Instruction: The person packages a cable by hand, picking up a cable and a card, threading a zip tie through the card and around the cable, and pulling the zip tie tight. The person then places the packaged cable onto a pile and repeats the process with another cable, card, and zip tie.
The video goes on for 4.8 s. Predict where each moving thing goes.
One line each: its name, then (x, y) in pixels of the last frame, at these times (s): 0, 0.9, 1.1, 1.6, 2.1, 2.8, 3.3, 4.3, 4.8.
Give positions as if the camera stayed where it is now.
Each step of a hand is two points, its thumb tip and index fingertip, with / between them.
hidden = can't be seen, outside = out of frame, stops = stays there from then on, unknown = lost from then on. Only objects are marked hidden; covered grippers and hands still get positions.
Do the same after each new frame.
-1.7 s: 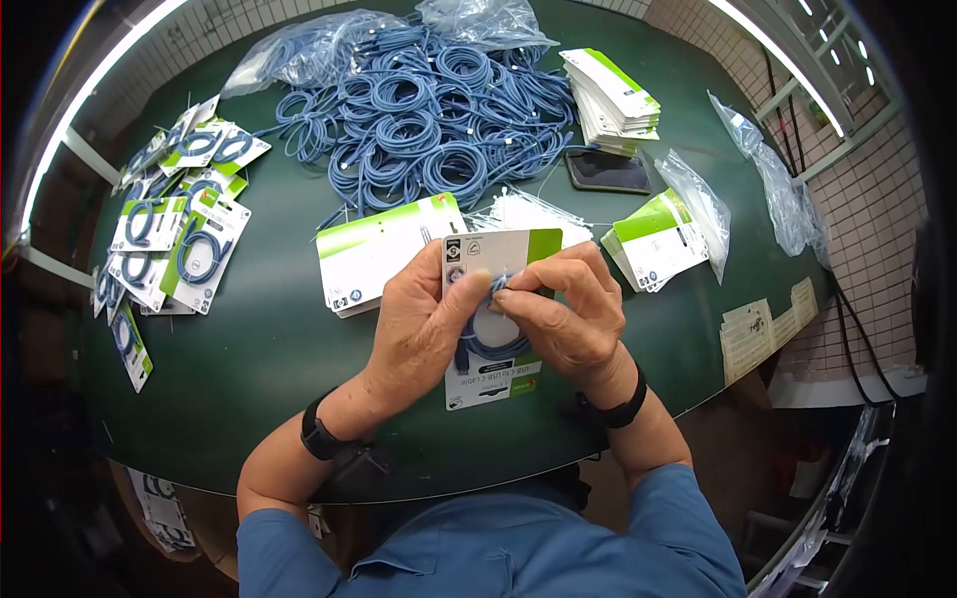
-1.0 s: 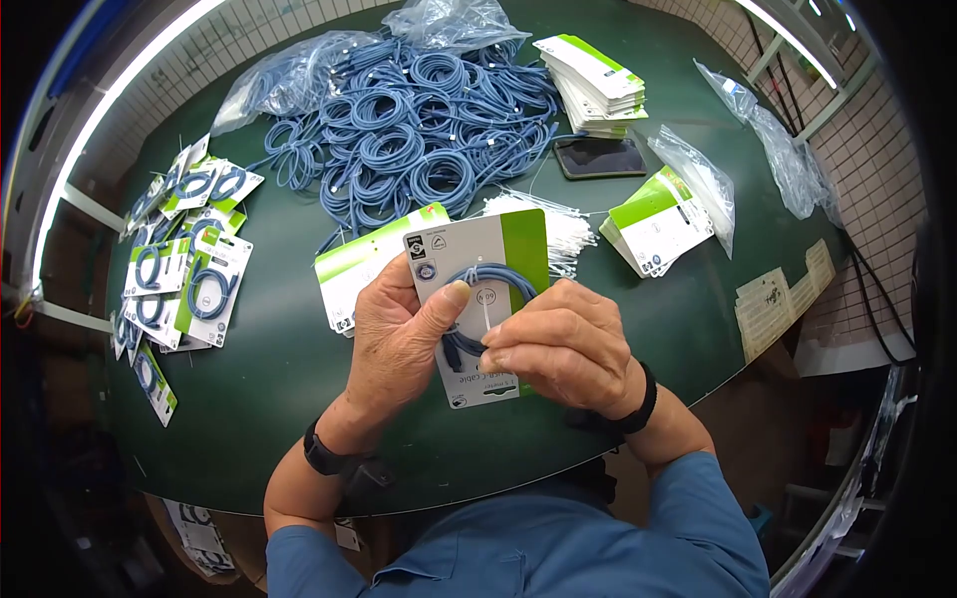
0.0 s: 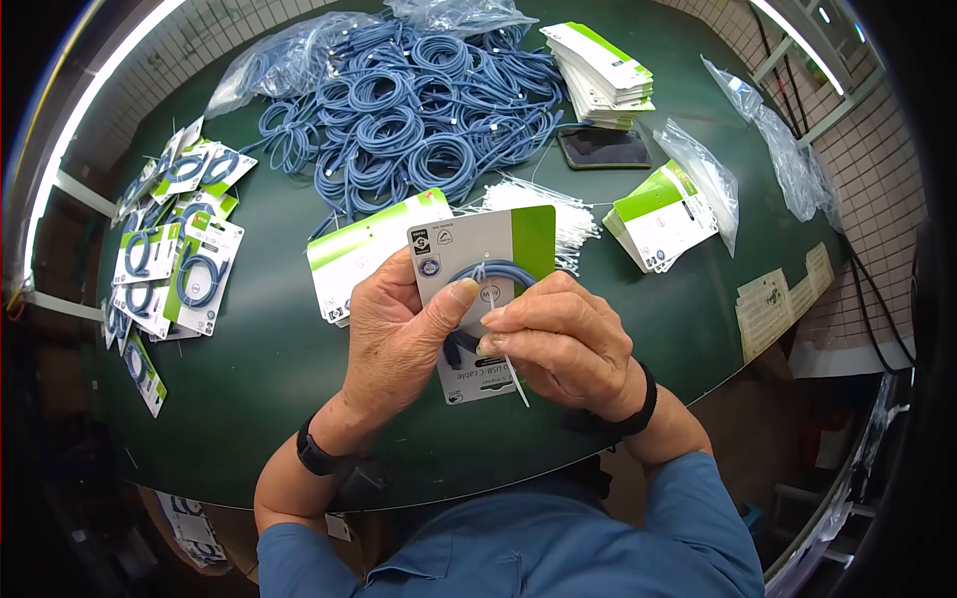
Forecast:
white and green packaging card: (484, 303) (502, 321) (499, 321) (497, 322) (496, 320) (497, 319) (497, 320) (496, 325) (504, 327)
coiled blue cable: (489, 306) (504, 322) (501, 321) (497, 322) (495, 320) (497, 319) (497, 320) (497, 325) (507, 332)
white zip tie: (502, 344) (544, 262) (528, 257) (515, 286) (511, 293) (504, 296) (504, 297) (502, 295) (510, 311)
left hand: (468, 283)/(470, 243) (493, 299)/(500, 261) (488, 297)/(498, 262) (486, 300)/(495, 267) (486, 300)/(492, 265) (488, 301)/(491, 266) (489, 303)/(493, 267) stops
right hand: (486, 342)/(500, 338) (522, 286)/(538, 280) (518, 276)/(523, 260) (521, 323)/(514, 321) (524, 316)/(523, 314) (516, 314)/(514, 312) (522, 309)/(511, 307) (518, 293)/(510, 285) (575, 235)/(580, 208)

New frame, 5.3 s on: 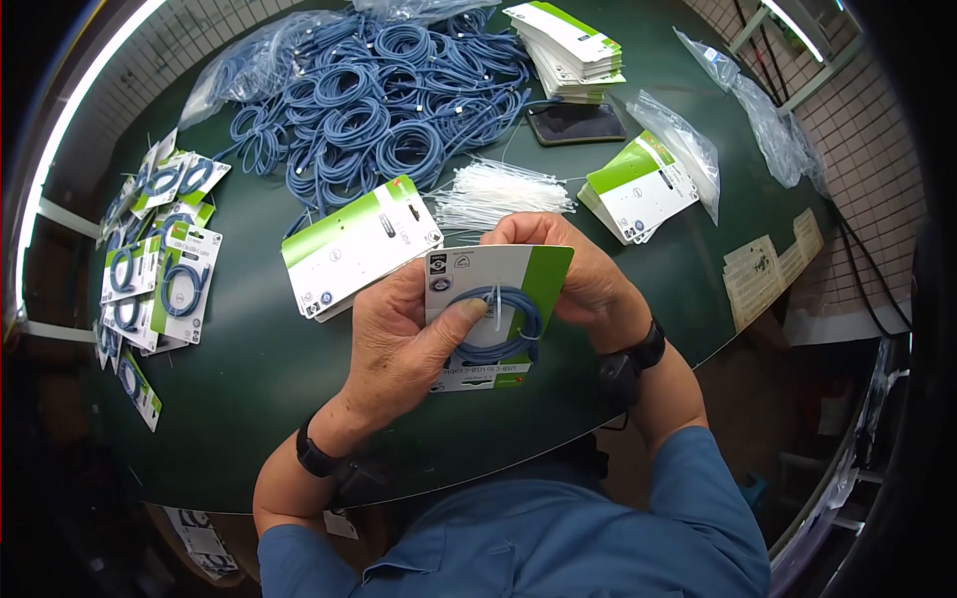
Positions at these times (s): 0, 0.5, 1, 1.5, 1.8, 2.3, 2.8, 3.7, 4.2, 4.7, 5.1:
white and green packaging card: (490, 318) (492, 322) (478, 334) (447, 288) (464, 257) (464, 248) (477, 248) (472, 248) (478, 250) (439, 248) (117, 218)
coiled blue cable: (492, 323) (494, 326) (478, 338) (445, 287) (464, 247) (458, 242) (471, 236) (472, 232) (479, 239) (436, 238) (112, 220)
white zip tie: (498, 305) (496, 297) (479, 290) (414, 253) (462, 203) (465, 205) (473, 198) (479, 187) hidden hidden hidden
left hand: (479, 308)/(478, 265) (482, 306)/(484, 268) (481, 303)/(467, 283) (397, 237)/(397, 229) (401, 235)/(380, 195) (483, 291)/(490, 268) (506, 286)/(502, 261) (457, 265)/(416, 198) (450, 263)/(434, 218) (413, 349)/(423, 319) (129, 244)/(142, 237)
right hand: (505, 262)/(491, 258) (482, 243)/(493, 237) (475, 236)/(485, 235) (452, 271)/(441, 251) (494, 229)/(472, 216) (497, 227)/(495, 226) (502, 227)/(496, 224) (514, 217)/(488, 198) (505, 232)/(488, 209) (512, 241)/(472, 215) (479, 245)/(457, 242)

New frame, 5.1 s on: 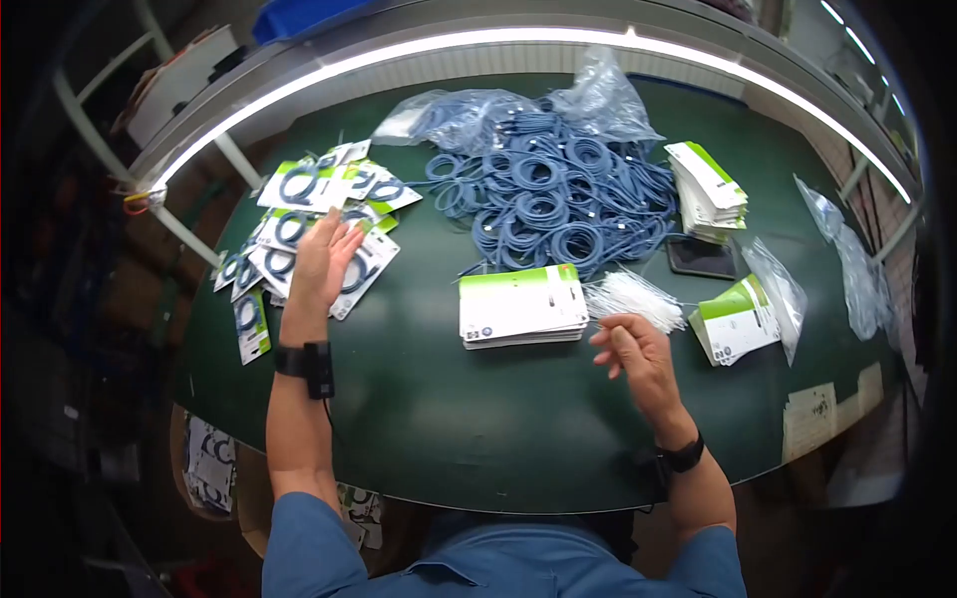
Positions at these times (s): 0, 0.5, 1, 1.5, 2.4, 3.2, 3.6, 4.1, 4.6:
white and green packaging card: (307, 185) (366, 179) stops
coiled blue cable: (302, 184) (366, 178) stops
coiled blue cable: hidden hidden (516, 209) (559, 242) (598, 331) (639, 310) (618, 314) (594, 338) (583, 361)
left hand: (333, 213)/(339, 214) (527, 237)/(533, 218) (525, 218)/(523, 202) (546, 204)/(564, 227) (589, 316)/(594, 312) (571, 291)/(582, 275) (569, 294)/(586, 277) (559, 286)/(587, 285) (584, 365)/(589, 344)
right hand: (618, 328)/(602, 323) (610, 333)/(600, 331) (614, 333)/(603, 331) (620, 332)/(610, 330) (630, 350)/(617, 332) (674, 310)/(649, 331) (663, 316)/(633, 330) (635, 320)/(594, 323) (585, 364)/(587, 370)

